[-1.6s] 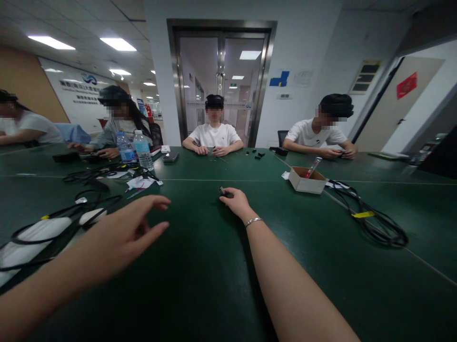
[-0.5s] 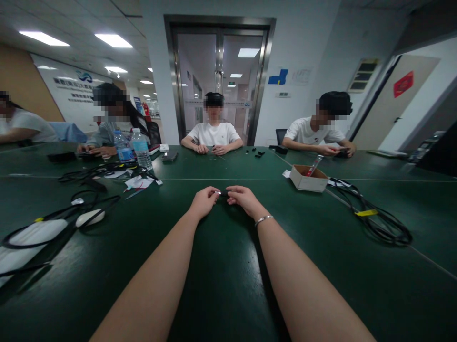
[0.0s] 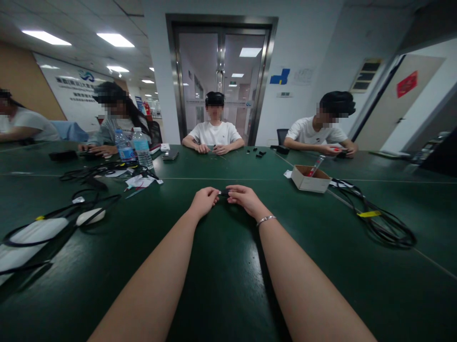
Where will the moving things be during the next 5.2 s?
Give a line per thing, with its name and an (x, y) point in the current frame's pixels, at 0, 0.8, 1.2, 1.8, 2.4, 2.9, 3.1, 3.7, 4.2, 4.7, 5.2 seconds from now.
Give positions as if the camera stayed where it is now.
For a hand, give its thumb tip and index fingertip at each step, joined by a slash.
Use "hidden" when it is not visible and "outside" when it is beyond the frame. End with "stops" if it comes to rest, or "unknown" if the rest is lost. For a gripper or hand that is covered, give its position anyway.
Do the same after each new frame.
small black device with a silver tip: (223, 195) (223, 193) (221, 194) (218, 190) (222, 193) (223, 193) (223, 192) (220, 188) (215, 184) (224, 191) (221, 192)
left hand: (218, 191)/(220, 194) (218, 188)/(217, 198) (216, 186)/(216, 201) (210, 183)/(210, 197) (217, 188)/(215, 199) (219, 192)/(218, 194) (220, 193)/(219, 193) (214, 183)/(214, 197) (209, 181)/(207, 192) (220, 193)/(218, 190) (217, 191)/(217, 186)
right hand: (229, 194)/(227, 188) (228, 195)/(227, 187) (227, 196)/(225, 188) (222, 194)/(222, 185) (224, 189)/(224, 193) (226, 189)/(225, 192) (228, 188)/(227, 192) (223, 187)/(221, 185) (220, 186)/(216, 179) (225, 190)/(224, 188) (224, 192)/(222, 189)

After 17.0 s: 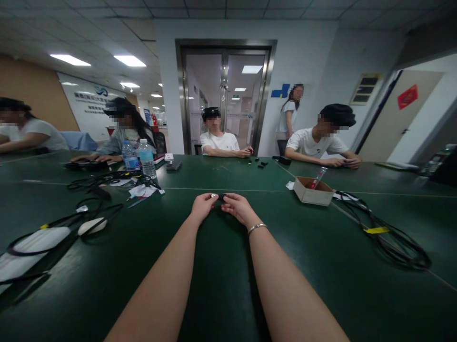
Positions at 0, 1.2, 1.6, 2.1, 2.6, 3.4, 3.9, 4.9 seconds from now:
left hand: (218, 195)/(218, 197) (213, 192)/(212, 206) (212, 193)/(212, 208) (212, 193)/(212, 209) (212, 195)/(212, 210) (214, 194)/(215, 201) (215, 197)/(214, 200) (216, 195)/(214, 205)
right hand: (223, 198)/(224, 194) (222, 202)/(221, 195) (221, 205)/(221, 195) (221, 206)/(221, 196) (221, 208)/(220, 196) (220, 197)/(222, 200) (220, 197)/(222, 200) (220, 202)/(222, 198)

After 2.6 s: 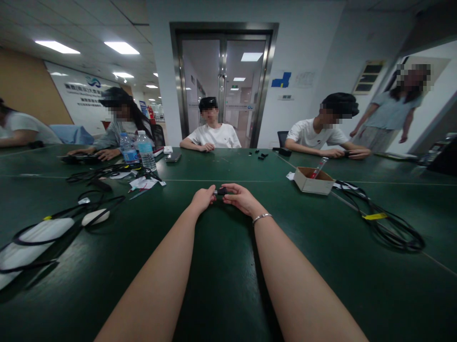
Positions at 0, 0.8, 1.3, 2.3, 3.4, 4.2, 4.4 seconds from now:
left hand: (215, 186)/(215, 200) (217, 185)/(218, 192) (218, 188)/(217, 191) (218, 186)/(217, 196) stops
right hand: (224, 198)/(223, 187) (223, 187)/(224, 190) (222, 187)/(225, 191) (222, 192)/(225, 188) (222, 195)/(223, 187) (223, 198)/(223, 187) (223, 194)/(223, 188)

